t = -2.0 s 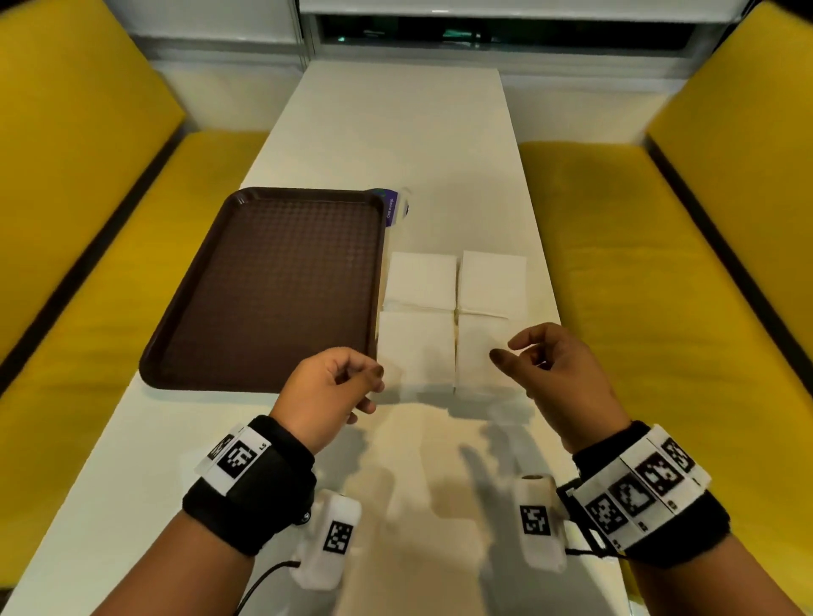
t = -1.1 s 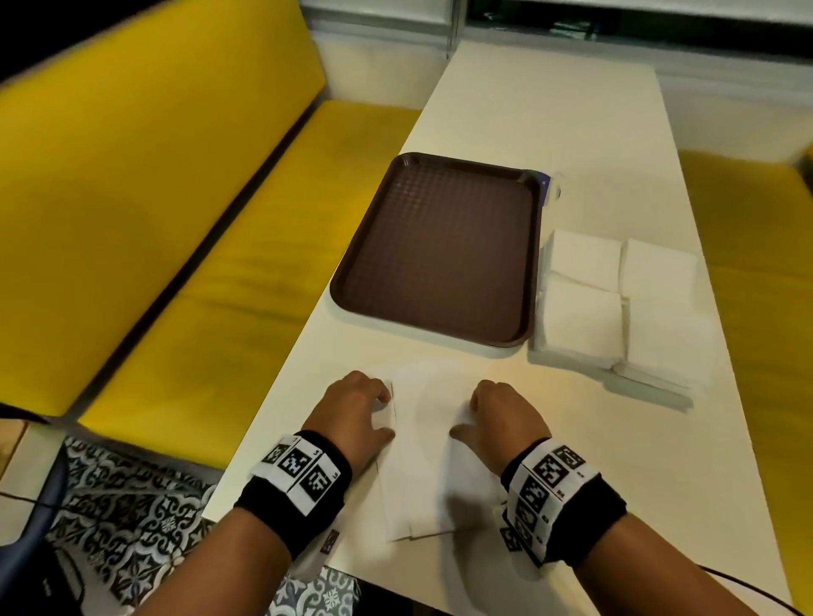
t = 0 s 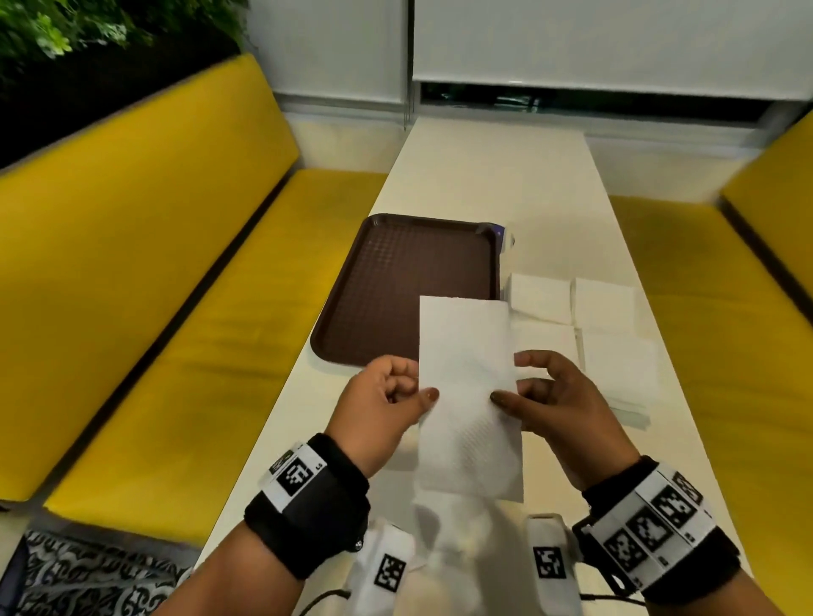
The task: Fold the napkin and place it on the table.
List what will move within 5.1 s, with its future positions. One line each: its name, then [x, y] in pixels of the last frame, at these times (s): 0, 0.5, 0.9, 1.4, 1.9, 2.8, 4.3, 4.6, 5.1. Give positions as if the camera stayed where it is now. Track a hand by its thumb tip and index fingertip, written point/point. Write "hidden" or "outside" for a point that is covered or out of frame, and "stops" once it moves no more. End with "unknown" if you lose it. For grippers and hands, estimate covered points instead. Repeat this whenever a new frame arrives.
white paper napkin: [467, 396] [549, 315] [568, 307] [573, 303] [571, 299] [574, 318] [580, 378] [594, 402] [586, 383]
left hand: [433, 390]/[423, 370] [480, 301]/[494, 282] [507, 221]/[540, 240] [540, 261]/[541, 248] [530, 231]/[538, 216] [551, 264]/[542, 247] [586, 315]/[582, 292] [582, 344]/[582, 333] [562, 345]/[554, 341]
right hand: [496, 392]/[508, 365] [629, 305]/[605, 286] [656, 273]/[641, 268] [672, 261]/[638, 251] [629, 299]/[625, 290] [651, 279]/[624, 282] [612, 329]/[611, 330] [634, 364]/[632, 363] [625, 374]/[630, 382]

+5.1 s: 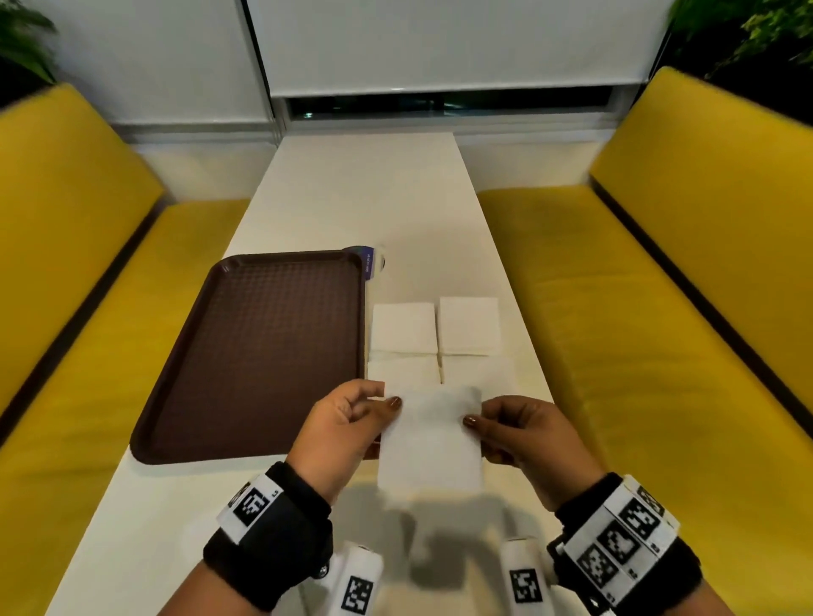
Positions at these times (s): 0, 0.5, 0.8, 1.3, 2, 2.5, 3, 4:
white paper napkin: [431, 438] [407, 391] [406, 394] [406, 394] hidden hidden hidden hidden
white paper napkin: hidden hidden hidden hidden [244, 614] outside [207, 539] [216, 481]
left hand: [396, 403]/[394, 395] [377, 394]/[367, 385] [378, 398]/[370, 389] [366, 396]/[355, 396] [181, 566]/[163, 568] [211, 609]/[204, 561] [200, 534]/[182, 504] [170, 444]/[147, 426]
right hand: [467, 421]/[471, 430] [464, 395]/[466, 367] [461, 404]/[463, 373] [454, 407]/[463, 377] [278, 578]/[297, 535] [265, 581]/[277, 581] [247, 525]/[255, 526] [325, 438]/[323, 406]

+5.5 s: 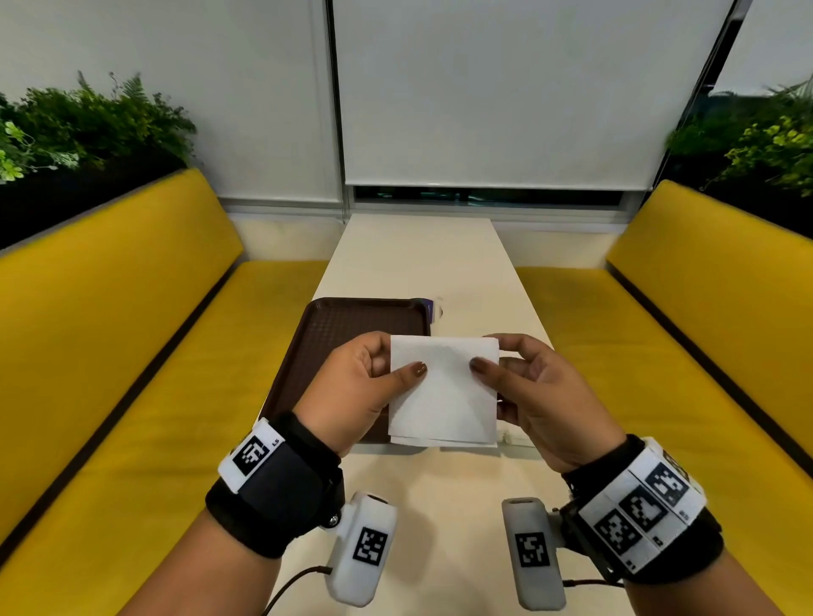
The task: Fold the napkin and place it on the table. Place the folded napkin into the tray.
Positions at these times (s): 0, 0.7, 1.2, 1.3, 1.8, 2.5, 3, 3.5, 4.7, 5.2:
white paper napkin: [443, 390] [446, 406] [457, 437] [456, 441] [457, 452] [520, 436] [549, 401] [539, 404] hidden hidden
left hand: [418, 367]/[416, 349] [418, 396]/[427, 389] [437, 424]/[435, 419] [451, 410]/[442, 400] [451, 385]/[447, 389] [495, 384]/[492, 389] [502, 395]/[499, 385] [523, 412]/[518, 388] [528, 421]/[534, 415] [530, 426]/[537, 417]
right hand: [480, 365]/[478, 343] [466, 362]/[468, 355] [461, 391]/[461, 395] [458, 393]/[459, 398] [456, 396]/[454, 406] [551, 442]/[555, 451] [575, 403]/[578, 408] [556, 401]/[562, 407] [531, 417]/[542, 400] [526, 415]/[544, 407]

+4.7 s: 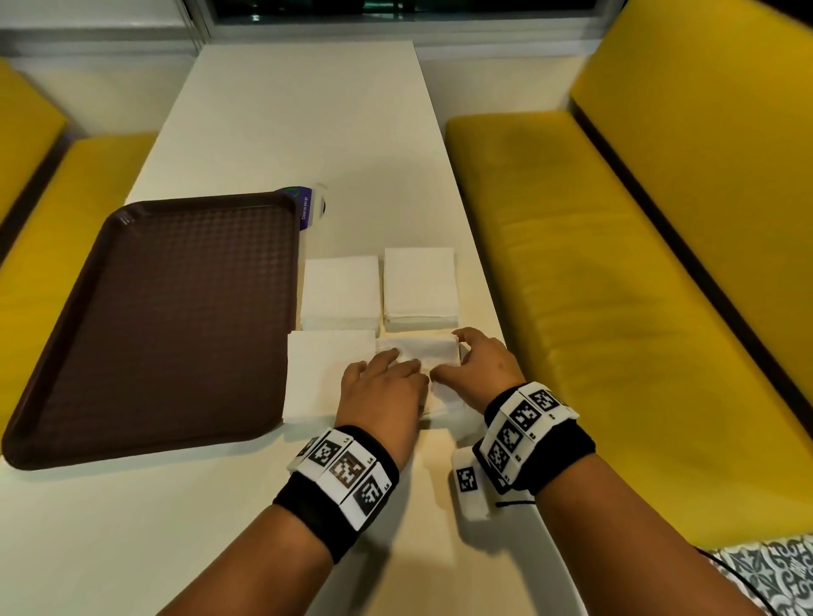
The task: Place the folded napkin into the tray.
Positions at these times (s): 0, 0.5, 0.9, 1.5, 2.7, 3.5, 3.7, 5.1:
stack of folded white napkins: [426, 371] [431, 377] [460, 401] [299, 441] [87, 391] [103, 395] [103, 395] [97, 388]
left hand: [418, 386]/[431, 369] [419, 394]/[435, 371] [446, 404]/[433, 361] [261, 408]/[271, 409] [37, 400]/[13, 380] [73, 408]/[85, 354] [74, 409]/[87, 356] [308, 387]/[297, 357]
right hand: [430, 368]/[450, 335] [422, 368]/[449, 349] [462, 388]/[489, 363] [312, 424]/[328, 364] [104, 380]/[147, 350] [88, 412]/[119, 348] [85, 411]/[122, 351] [346, 363]/[382, 363]

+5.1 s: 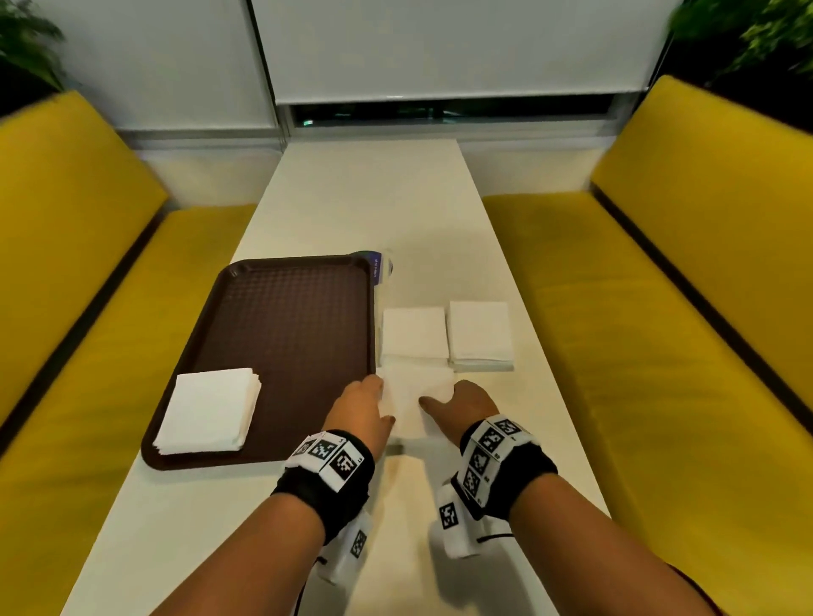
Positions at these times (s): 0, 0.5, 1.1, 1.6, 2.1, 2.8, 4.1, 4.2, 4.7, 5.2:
stack of folded white napkins: [413, 398] [409, 397] [408, 399] [401, 408] [322, 402] [285, 392] [291, 401] [293, 400] [305, 380] [305, 380]
folded white napkin: hidden hidden hidden hidden hidden hidden [408, 406] [409, 407] [410, 412] [397, 393]
left hand: [392, 413]/[382, 388] [388, 414]/[383, 381] [389, 417]/[384, 381] [416, 423]/[355, 355] [307, 391]/[304, 360] [275, 364]/[276, 358] [294, 415]/[294, 403] [297, 408]/[297, 398] [336, 410]/[332, 399] [351, 414]/[333, 395]
right hand: [423, 395]/[450, 399] [408, 392]/[435, 385] [411, 392]/[424, 394] [401, 405]/[416, 375] [336, 401]/[354, 369] [309, 369]/[320, 349] [308, 402]/[319, 376] [340, 393]/[348, 374] [421, 411]/[446, 393] [412, 389]/[421, 393]

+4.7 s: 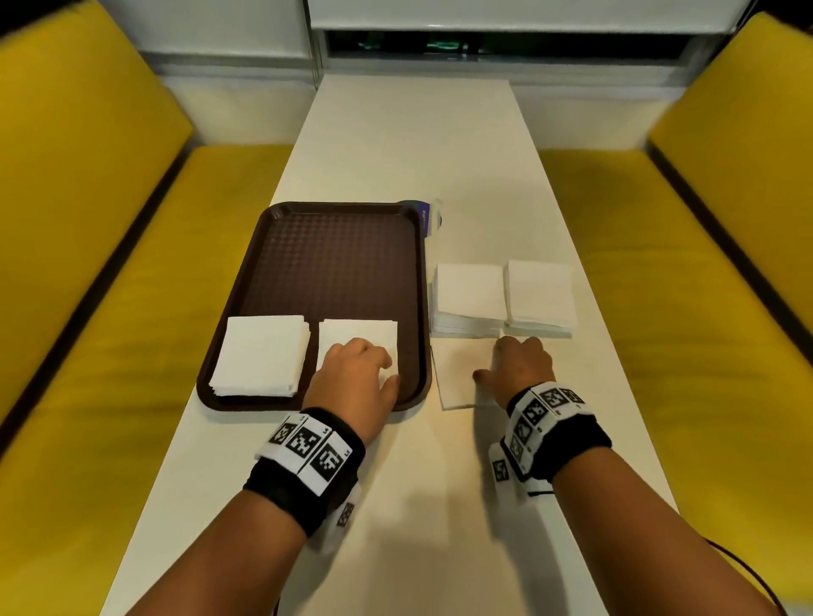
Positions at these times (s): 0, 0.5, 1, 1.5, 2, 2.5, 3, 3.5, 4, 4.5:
folded white napkin: [465, 372] [463, 353] [374, 350] [358, 355] [381, 352] hidden hidden hidden hidden hidden
stack of folded white napkins: [540, 296] [540, 296] [540, 296] [540, 296] [540, 296] [540, 296] [535, 305] [546, 302] [532, 227] [317, 204]
left hand: [397, 366]/[390, 353] [416, 371]/[394, 350] [350, 358]/[323, 335] [333, 364]/[330, 357] [386, 318]/[376, 311] [485, 290]/[479, 274] [483, 306]/[477, 291] [483, 306]/[478, 291] [544, 216]/[502, 213] [309, 205]/[307, 203]
right hand: [476, 372]/[499, 355] [476, 350]/[485, 354] [407, 334]/[427, 317] [390, 338]/[399, 330] [440, 295]/[452, 295] [541, 280]/[544, 252] [532, 301]/[537, 280] [546, 299]/[551, 272] [535, 227]/[539, 187] [346, 209]/[350, 202]

